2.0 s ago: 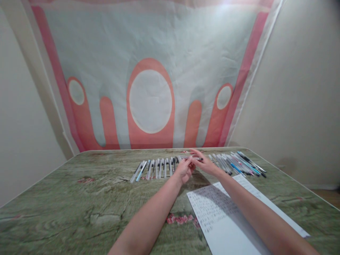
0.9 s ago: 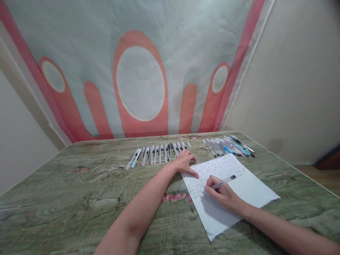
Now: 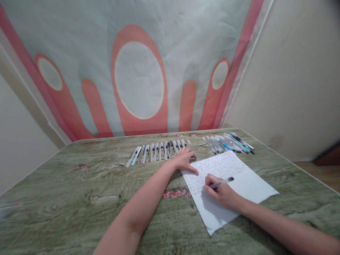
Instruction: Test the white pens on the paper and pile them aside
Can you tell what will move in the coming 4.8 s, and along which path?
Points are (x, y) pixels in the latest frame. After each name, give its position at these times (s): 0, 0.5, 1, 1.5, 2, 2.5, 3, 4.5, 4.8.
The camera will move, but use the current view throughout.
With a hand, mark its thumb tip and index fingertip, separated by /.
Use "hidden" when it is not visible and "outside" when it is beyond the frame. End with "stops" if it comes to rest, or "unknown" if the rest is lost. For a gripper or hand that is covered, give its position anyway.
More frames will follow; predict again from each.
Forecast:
white pen with black end: (219, 183) (220, 159) (193, 148) (191, 147) (191, 152) (190, 150) (190, 152) hidden hidden
clear pen cap: (189, 142) (189, 142) (186, 142) (182, 142) (180, 141) (179, 140) (180, 141) hidden hidden
left hand: (197, 176)/(197, 159) (198, 176)/(200, 162) (199, 166)/(198, 161) (184, 141)/(183, 140) (178, 139)/(178, 139) (180, 139)/(180, 140) (183, 139)/(180, 139) (175, 140)/(172, 138) (176, 140)/(173, 138)
right hand: (206, 187)/(209, 190) (206, 159)/(205, 163) (188, 143)/(187, 138) (186, 144)/(185, 139) (185, 147)/(184, 146) (185, 147)/(184, 147) (184, 148)/(182, 147) (191, 144)/(189, 144) (184, 151)/(182, 148)

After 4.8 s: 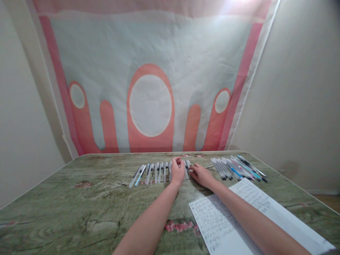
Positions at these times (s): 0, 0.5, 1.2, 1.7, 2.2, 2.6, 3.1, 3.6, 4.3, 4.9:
white pen with black end: (189, 169) (189, 168) (183, 159) (173, 158) (173, 158) (173, 158) (167, 161) (167, 162) (178, 159) (176, 161)
left hand: (183, 161)/(181, 158) (183, 162)/(181, 158) (186, 159)/(187, 161) (178, 158)/(180, 161) (178, 158)/(180, 161) (177, 158)/(179, 160) (167, 158)/(169, 161) (167, 159)/(169, 161) (174, 159)/(177, 160) (174, 159)/(176, 161)
right hand: (192, 173)/(189, 170) (194, 174)/(192, 168) (190, 169)/(189, 167) (191, 173)/(189, 174) (193, 174)/(193, 172) (198, 177)/(197, 174) (198, 171)/(193, 169) (198, 172)/(192, 170) (196, 161)/(192, 160) (192, 171)/(187, 168)

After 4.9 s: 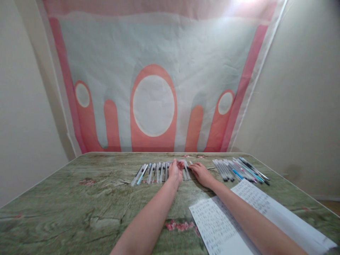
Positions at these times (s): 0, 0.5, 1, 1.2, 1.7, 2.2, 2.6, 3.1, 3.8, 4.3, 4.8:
white pen with black end: (178, 161) (178, 161) (180, 162) (180, 162) (180, 162) (183, 162) (184, 162) stops
left hand: (175, 159)/(177, 161) (176, 159)/(178, 161) (179, 158)/(180, 161) (180, 159)/(180, 161) (182, 159)/(182, 162) (184, 159)/(184, 161) (185, 159)/(185, 160) (185, 159)/(185, 160) stops
right hand: (194, 171)/(188, 168) (193, 173)/(193, 172) (195, 167)/(191, 165) (194, 166)/(192, 165) (194, 166)/(193, 165) (196, 165)/(194, 164) (197, 163)/(195, 163) (197, 163)/(197, 167) stops

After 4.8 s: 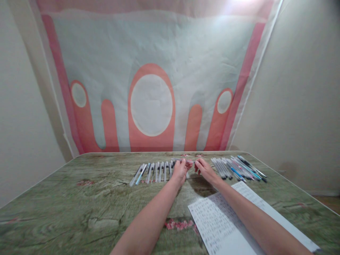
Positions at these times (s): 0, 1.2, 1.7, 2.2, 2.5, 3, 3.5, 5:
white pen with black end: (185, 161) (217, 151) (213, 178) (233, 211) (232, 212) (233, 214) (234, 213) (205, 161)
left hand: (185, 158)/(186, 160) (211, 210)/(208, 190) (207, 199)/(205, 184) (205, 194)/(201, 179) (205, 194)/(201, 180) (205, 195)/(200, 180) (205, 195)/(200, 180) (206, 196)/(207, 189)
right hand: (196, 162)/(196, 167) (215, 149)/(214, 149) (209, 178)/(208, 180) (221, 213)/(223, 218) (220, 214)/(223, 220) (221, 216)/(224, 222) (221, 215)/(224, 221) (197, 159)/(196, 157)

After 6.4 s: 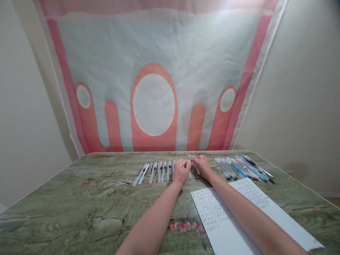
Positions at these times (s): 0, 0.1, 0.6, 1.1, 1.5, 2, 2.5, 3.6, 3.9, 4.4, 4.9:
white pen with black end: (197, 167) (196, 166) (201, 159) (200, 160) (202, 155) (204, 154) (204, 154) (203, 157) (196, 168) (198, 163) (198, 169)
clear pen cap: hidden hidden (189, 161) (188, 160) hidden hidden hidden hidden hidden (185, 159) (182, 158)
left hand: (190, 162)/(191, 167) (190, 162)/(191, 166) (191, 159)/(193, 160) (190, 159)/(190, 161) (187, 157)/(187, 159) (187, 157)/(188, 160) (187, 157)/(189, 160) (184, 156)/(186, 158) (181, 156)/(184, 158) (186, 158)/(185, 157) (182, 157)/(181, 156)
right hand: (194, 164)/(191, 163) (194, 164)/(191, 163) (193, 157)/(192, 152) (192, 158)/(191, 153) (195, 153)/(192, 153) (194, 154)/(195, 157) (194, 154)/(195, 157) (197, 154)/(194, 152) (194, 166)/(190, 160) (194, 163)/(192, 157) (190, 166)/(186, 160)

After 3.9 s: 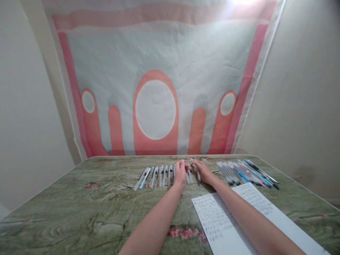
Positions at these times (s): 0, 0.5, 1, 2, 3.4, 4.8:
left hand: (182, 160)/(185, 162) (188, 162)/(186, 162) (184, 161)/(182, 160) (185, 162)/(186, 162) (178, 160)/(177, 160) (178, 162)/(177, 161)
right hand: (196, 170)/(192, 164) (195, 167)/(193, 161) (192, 170)/(187, 165) (191, 172)/(188, 170) unknown

